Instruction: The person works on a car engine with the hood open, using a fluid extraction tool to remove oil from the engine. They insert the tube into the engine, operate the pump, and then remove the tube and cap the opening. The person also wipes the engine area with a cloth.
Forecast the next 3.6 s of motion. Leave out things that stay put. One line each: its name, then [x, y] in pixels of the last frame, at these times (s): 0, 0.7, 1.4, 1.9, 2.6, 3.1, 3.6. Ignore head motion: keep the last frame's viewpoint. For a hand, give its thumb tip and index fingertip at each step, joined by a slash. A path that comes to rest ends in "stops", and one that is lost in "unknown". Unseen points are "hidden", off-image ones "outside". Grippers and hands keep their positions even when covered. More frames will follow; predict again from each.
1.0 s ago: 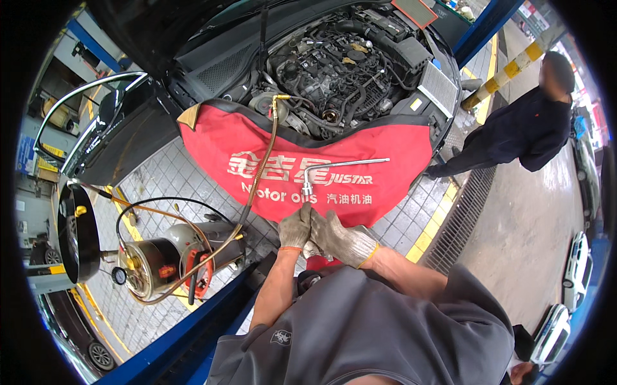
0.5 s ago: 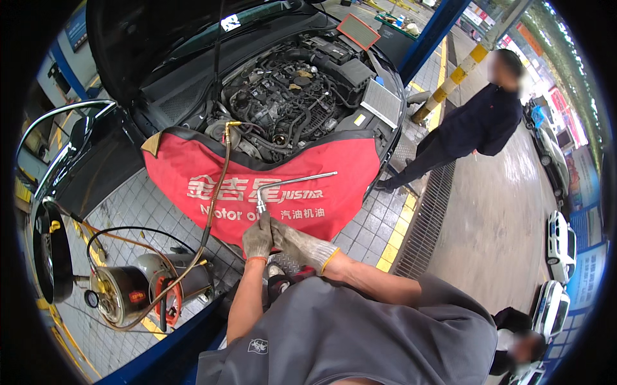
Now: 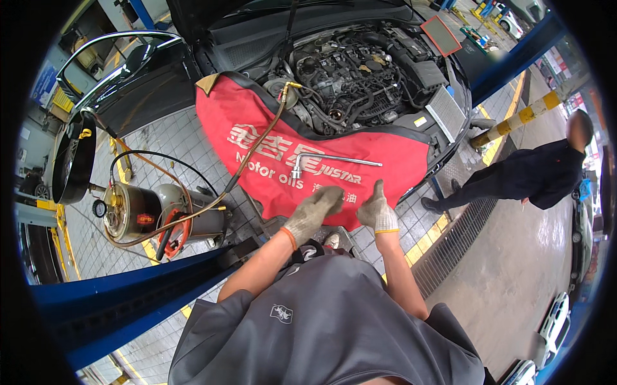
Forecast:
dirty work glove with orange cuff: [312, 215] [319, 224] [316, 226] [308, 198] [284, 195] [298, 206] [328, 175]
dirty work glove with yellow cuff: [378, 212] [367, 188] [370, 179] [368, 172] [310, 199] [317, 200] hidden
left hand: [334, 191]/[339, 192] [326, 207]/[333, 192] [324, 210]/[341, 193] [308, 200]/[319, 197] [290, 186]/[292, 182] [303, 205]/[305, 197] [263, 179]/[310, 189]
right hand: [375, 192]/[366, 195] [354, 178]/[348, 156] [354, 168]/[346, 147] [354, 165]/[350, 143] [314, 228]/[311, 213] [304, 227]/[316, 209] [341, 183]/[340, 179]

